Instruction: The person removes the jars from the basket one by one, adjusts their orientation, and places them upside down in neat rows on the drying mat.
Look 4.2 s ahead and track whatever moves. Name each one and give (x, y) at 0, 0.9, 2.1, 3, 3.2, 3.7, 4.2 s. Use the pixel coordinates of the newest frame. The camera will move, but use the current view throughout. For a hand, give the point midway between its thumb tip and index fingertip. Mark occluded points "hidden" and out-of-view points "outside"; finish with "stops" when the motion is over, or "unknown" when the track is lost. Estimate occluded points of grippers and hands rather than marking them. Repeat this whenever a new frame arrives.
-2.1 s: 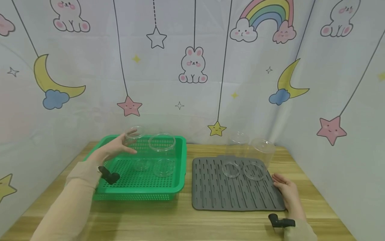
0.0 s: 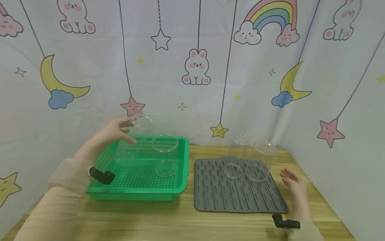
tall narrow clear plastic jar: (133, 139) (160, 133) (190, 150) (194, 149) (199, 147) (205, 145) (205, 142)
left hand: (135, 129) (165, 130) (199, 151) (202, 155) (200, 153) (177, 135) (168, 136)
right hand: (276, 169) (274, 146) (214, 151) (216, 152) (220, 151) (227, 148) (228, 147)

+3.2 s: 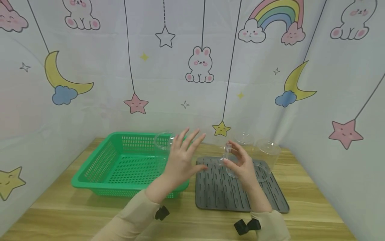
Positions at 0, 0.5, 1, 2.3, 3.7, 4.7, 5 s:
tall narrow clear plastic jar: (202, 146) (207, 143) (208, 140) (202, 143) (206, 135) (216, 151) (217, 150)
left hand: (203, 152) (180, 134) (170, 134) (179, 136) (194, 123) (214, 137) (216, 138)
right hand: (223, 150) (230, 147) (231, 146) (225, 148) (287, 148) (278, 174) (276, 176)

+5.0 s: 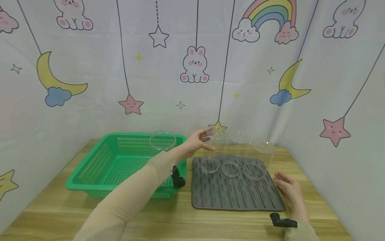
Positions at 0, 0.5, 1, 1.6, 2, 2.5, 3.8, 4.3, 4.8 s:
left hand: (211, 138) (213, 139) (213, 140) (210, 139) (210, 139) (210, 138) (150, 121) (151, 138) (155, 144)

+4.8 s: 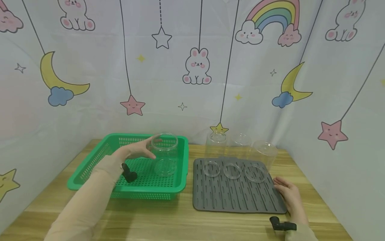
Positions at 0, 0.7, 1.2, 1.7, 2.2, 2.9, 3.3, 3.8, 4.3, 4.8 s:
wide clear plastic jar: (165, 155) (165, 155) (166, 155) (163, 150) (162, 144) (171, 141) (178, 143) (189, 148) (195, 152) (198, 152)
left hand: (157, 145) (159, 147) (160, 148) (157, 143) (155, 136) (168, 135) (179, 140) (192, 148) (198, 150) (200, 151)
right hand: (270, 180) (270, 179) (271, 179) (271, 178) (277, 166) (268, 151) (247, 147) (225, 150) (210, 154) (211, 154)

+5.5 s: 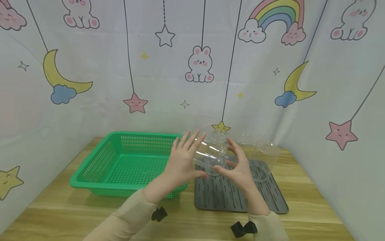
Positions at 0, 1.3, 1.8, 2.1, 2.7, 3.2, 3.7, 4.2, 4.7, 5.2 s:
wide clear plastic jar: (205, 151) (208, 144) (207, 145) (207, 145) (207, 144) (218, 146) (237, 159) (253, 167) (265, 178) (268, 180)
left hand: (203, 155) (176, 137) (183, 139) (183, 139) (184, 136) (195, 133) (219, 141) (240, 154) (255, 166) (259, 168)
right hand: (218, 151) (225, 148) (222, 149) (222, 149) (224, 147) (243, 145) (277, 147) (284, 160) (275, 174) (273, 180)

